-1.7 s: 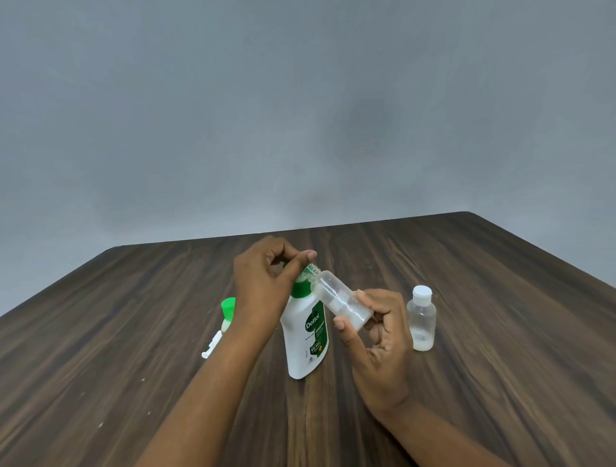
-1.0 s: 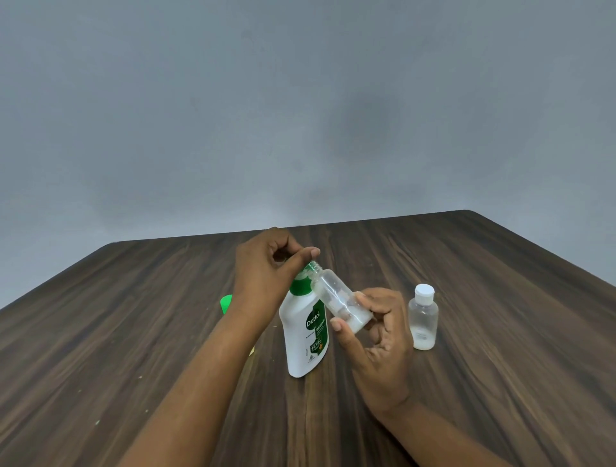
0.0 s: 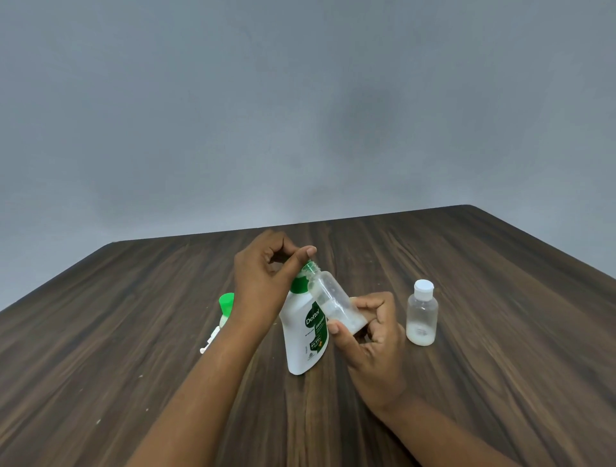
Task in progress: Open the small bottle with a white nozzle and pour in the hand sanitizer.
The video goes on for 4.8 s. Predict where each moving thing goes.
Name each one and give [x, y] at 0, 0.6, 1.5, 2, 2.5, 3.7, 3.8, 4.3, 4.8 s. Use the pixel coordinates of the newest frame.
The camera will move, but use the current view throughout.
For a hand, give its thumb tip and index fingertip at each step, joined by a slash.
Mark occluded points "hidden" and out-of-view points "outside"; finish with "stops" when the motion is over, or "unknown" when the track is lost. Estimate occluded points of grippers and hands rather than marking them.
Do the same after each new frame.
right hand: [333, 317]/[351, 304] [337, 314]/[342, 288] [341, 314]/[341, 286] [341, 312]/[339, 291] [338, 315]/[338, 288] stops

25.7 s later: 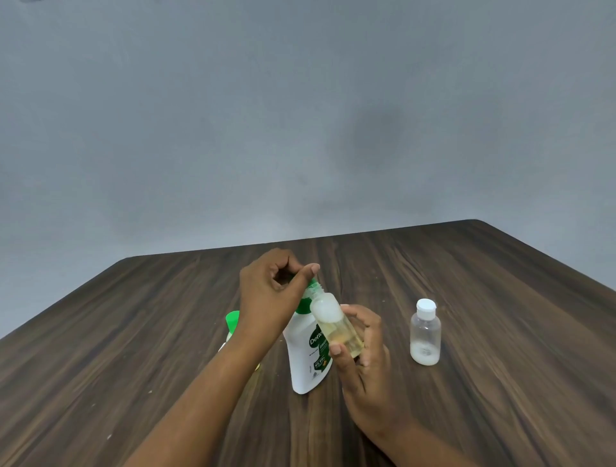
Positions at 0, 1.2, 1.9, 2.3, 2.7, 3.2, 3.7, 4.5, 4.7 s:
small clear uncapped bottle: [335, 324] [333, 326] [335, 325] [334, 328] [334, 322] [333, 320] [328, 326] [313, 348] [308, 355]
left hand: [313, 263]/[300, 280] [310, 266]/[298, 285] [312, 265]/[297, 285] [313, 267]/[299, 284] [318, 263]/[303, 278] [317, 263]/[302, 277] [314, 264]/[301, 281] [206, 356]/[202, 341] [236, 374]/[218, 341]
right hand: [335, 337]/[340, 305] [333, 339]/[339, 308] [333, 335]/[340, 305] [335, 336]/[340, 306] [335, 337]/[340, 303] [335, 334]/[339, 299] [316, 339]/[336, 292] [306, 363]/[314, 334] [298, 369]/[304, 331]

